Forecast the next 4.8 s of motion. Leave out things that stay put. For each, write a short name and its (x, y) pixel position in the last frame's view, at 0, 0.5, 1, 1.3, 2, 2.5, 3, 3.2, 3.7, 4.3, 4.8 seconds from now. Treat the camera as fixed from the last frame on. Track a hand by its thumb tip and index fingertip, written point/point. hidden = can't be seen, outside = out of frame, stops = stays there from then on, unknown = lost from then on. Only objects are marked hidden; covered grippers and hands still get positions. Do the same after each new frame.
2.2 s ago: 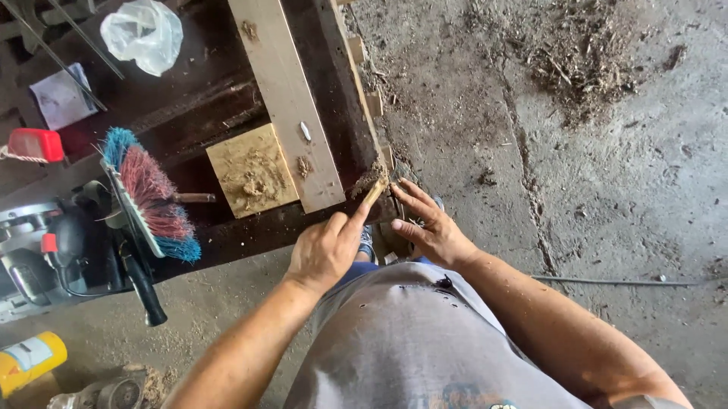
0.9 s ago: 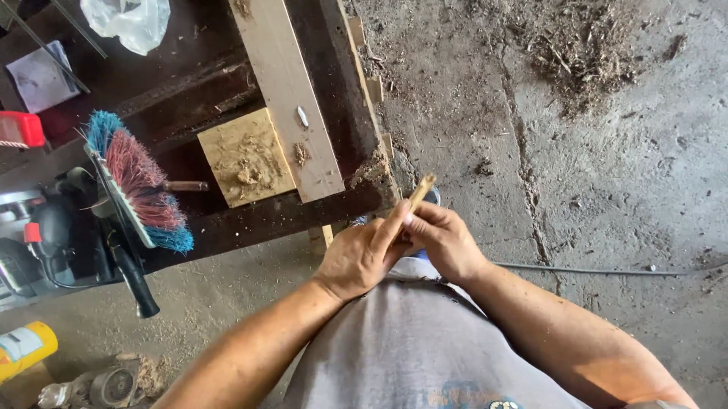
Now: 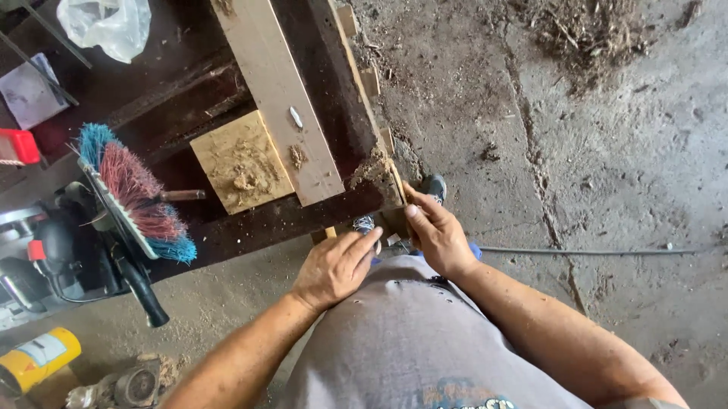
small wooden stick: (399, 187) (423, 186) (420, 217) (405, 190) (402, 183) (424, 197) (428, 204) (405, 191) (465, 200) (215, 260) (184, 259)
left hand: (370, 256)/(382, 233) (366, 243)/(376, 222) (361, 244)/(373, 224) (363, 241)/(374, 222) (361, 238)/(375, 221) (361, 238)/(375, 221) (360, 236)/(374, 220) (358, 236)/(372, 220) (347, 244)/(356, 232) (215, 292)/(235, 275) (174, 280)/(195, 270)
right hand: (411, 209)/(402, 188) (437, 209)/(426, 192) (437, 241)/(424, 224) (407, 207)/(401, 181) (411, 216)/(411, 188) (444, 231)/(436, 204) (439, 223)/(434, 200) (412, 212)/(407, 187) (472, 224)/(473, 229) (241, 286)/(239, 276) (233, 276)/(232, 259)

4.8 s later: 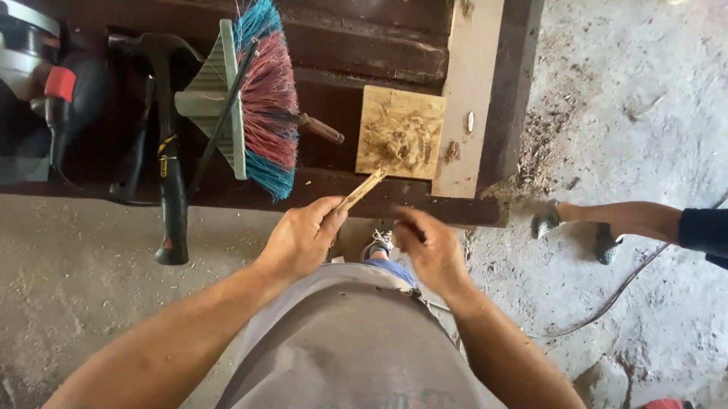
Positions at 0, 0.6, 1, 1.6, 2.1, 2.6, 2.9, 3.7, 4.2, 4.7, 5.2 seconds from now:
small wooden stick: (357, 194) (378, 167) (384, 165) (389, 154) (388, 158) (384, 173) (379, 172) (384, 162) (501, 190) (543, 143) (591, 84)
left hand: (345, 212)/(348, 210) (367, 184)/(366, 173) (372, 183)/(369, 174) (366, 185)/(377, 161) (369, 193)/(377, 165) (372, 196)/(381, 177) (361, 188)/(369, 178) (361, 187)/(379, 168) (487, 211)/(493, 193) (525, 169)/(530, 151) (587, 111)/(583, 94)
right hand: (397, 232)/(393, 216) (411, 159)/(416, 152) (412, 153)/(414, 150) (416, 151)/(417, 146) (411, 154)/(416, 152) (415, 149)/(420, 145) (452, 150)/(452, 145) (515, 241)/(514, 226) (567, 191)/(557, 207) (556, 184)/(553, 190) (618, 95)/(612, 105)

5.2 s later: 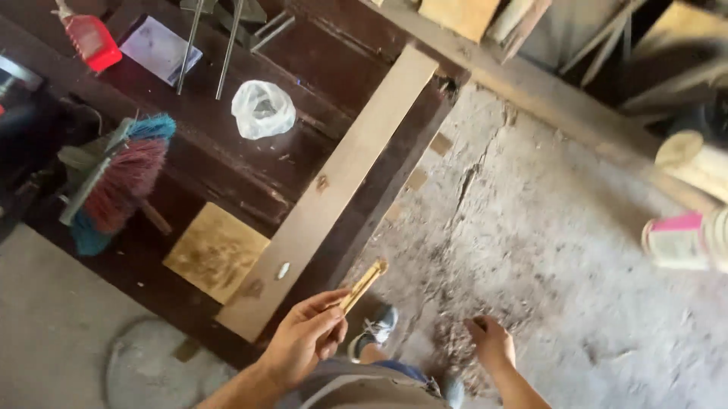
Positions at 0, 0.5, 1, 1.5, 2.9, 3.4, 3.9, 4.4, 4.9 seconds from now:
small wooden stick: (358, 289) (424, 192) (483, 88) (524, 17) (454, 32) (436, 46) (433, 27) (432, 30) (434, 23)
left hand: (340, 311)/(351, 295) (406, 213)/(418, 199) (473, 106)/(479, 96) (526, 33)/(523, 28) (479, 34)/(460, 43) (459, 43)/(444, 54) (456, 15)/(441, 30) (456, 20)/(440, 32) (454, 8)/(438, 21)
right hand: (467, 318)/(469, 325) (510, 272)/(509, 277) (565, 236)/(566, 246) (599, 93)/(601, 100) outside outside/(405, 0) outside outside outside/(411, 11)

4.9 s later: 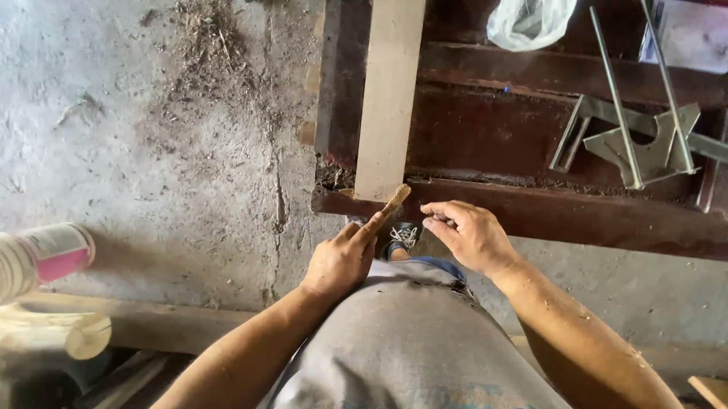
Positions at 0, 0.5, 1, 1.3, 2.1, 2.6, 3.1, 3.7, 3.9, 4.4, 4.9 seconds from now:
small wooden stick: (389, 208) (381, 211) (400, 236) (396, 243) (397, 221) (399, 230) (403, 210) (399, 212) (399, 212) (395, 223) (387, 237)
left hand: (374, 238)/(385, 213) (362, 245)/(373, 223) (397, 275)/(398, 251) (398, 283)/(395, 260) (398, 258)/(395, 233) (400, 267)/(395, 241) (405, 245)/(399, 222) (397, 251)/(391, 226) (395, 252)/(391, 228) (391, 267)/(388, 243) (387, 278)/(381, 253)
right hand: (423, 222)/(424, 211) (417, 211)/(413, 195) (427, 207)/(409, 183) (422, 208)/(406, 188) (425, 207)/(411, 198) (421, 205)/(404, 190) (431, 195)/(422, 188) (425, 201)/(413, 194) (422, 204)/(412, 195) (420, 204)/(404, 189) (415, 203)/(405, 193)

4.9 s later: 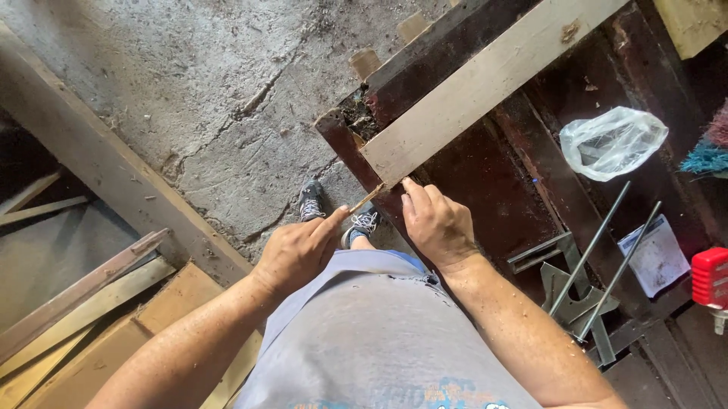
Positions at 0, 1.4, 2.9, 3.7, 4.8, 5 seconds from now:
small wooden stick: (363, 201) (288, 187) (268, 185) (252, 192) stops
left hand: (332, 233)/(347, 209) (247, 209)/(265, 191) (226, 206)/(240, 187) (213, 215)/(226, 195) (213, 209)/(229, 189) (214, 208)/(229, 189)
right hand: (405, 196)/(404, 182) (389, 203)/(405, 181) (390, 207)/(416, 179) (362, 201)/(408, 178) (355, 216)/(397, 188) (351, 205)/(398, 182)

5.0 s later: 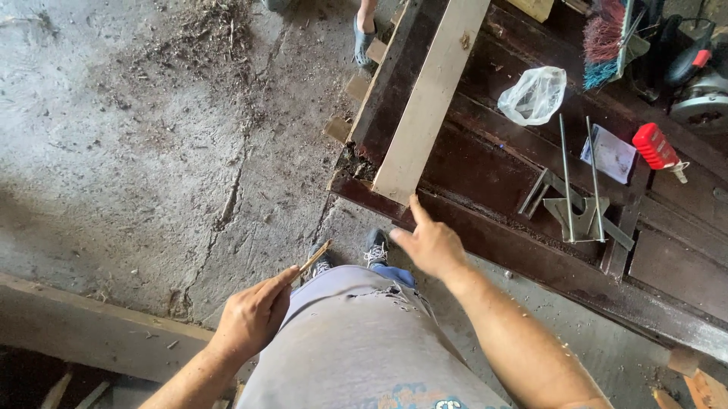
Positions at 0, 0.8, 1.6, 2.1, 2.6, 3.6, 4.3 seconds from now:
small wooden stick: (312, 259) (382, 227) (419, 190) (414, 189) (399, 181) (375, 195) (410, 185)
left hand: (288, 292)/(294, 270) (358, 256)/(369, 241) (398, 207)/(405, 207) (389, 204)/(400, 191) (379, 193)/(386, 182) (357, 211)/(362, 197) (394, 196)/(399, 186)
right hand: (392, 229)/(412, 196) (428, 244)/(423, 223) (459, 218)/(449, 206) (458, 211)/(452, 201) (425, 216)/(423, 188) (418, 211)/(418, 189) (417, 220)/(419, 191)

